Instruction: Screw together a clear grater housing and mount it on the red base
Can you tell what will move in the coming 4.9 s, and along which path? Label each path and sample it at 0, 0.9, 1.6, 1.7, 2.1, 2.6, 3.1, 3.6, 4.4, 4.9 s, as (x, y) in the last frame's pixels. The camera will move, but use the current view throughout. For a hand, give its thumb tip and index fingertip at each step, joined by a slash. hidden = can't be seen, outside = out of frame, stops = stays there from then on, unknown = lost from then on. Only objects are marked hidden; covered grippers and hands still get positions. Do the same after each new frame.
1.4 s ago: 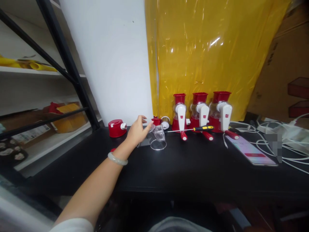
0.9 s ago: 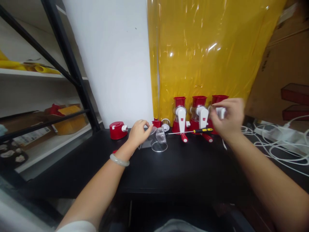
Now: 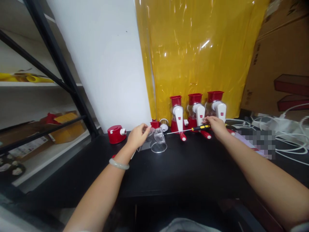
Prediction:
black and yellow screwdriver: (193, 129) (192, 129) (195, 124) stops
left hand: (151, 127)/(149, 131) (151, 127)/(150, 131) (157, 138)/(151, 131) (157, 138)/(152, 130) (158, 138)/(153, 129) (159, 138)/(154, 129) (158, 137)/(155, 127) stops
right hand: (205, 118)/(204, 119) (199, 122)/(204, 129) (203, 116)/(207, 123) (203, 116)/(207, 123) (203, 116)/(207, 123) (202, 113)/(205, 119) (207, 117)/(208, 116) (205, 113)/(206, 120) (203, 117)/(205, 118) (205, 117)/(204, 117)

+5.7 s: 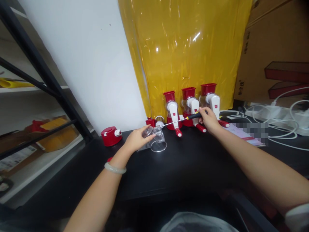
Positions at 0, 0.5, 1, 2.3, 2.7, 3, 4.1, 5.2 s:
right hand: (197, 107)/(199, 112) (199, 112)/(200, 111) (198, 107)/(200, 112) (201, 112)/(200, 110) (199, 108)/(201, 110) stops

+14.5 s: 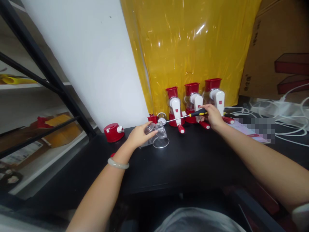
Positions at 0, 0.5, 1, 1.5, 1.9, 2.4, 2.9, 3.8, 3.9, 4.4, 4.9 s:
right hand: (202, 106)/(201, 107) (206, 105)/(201, 107) (202, 106)/(202, 107) (206, 104)/(202, 107) (203, 106)/(203, 107) (208, 104)/(202, 107) (204, 105)/(202, 107) (202, 107)/(202, 107) (201, 106)/(203, 107) (208, 101)/(202, 108) (204, 109)/(202, 106)

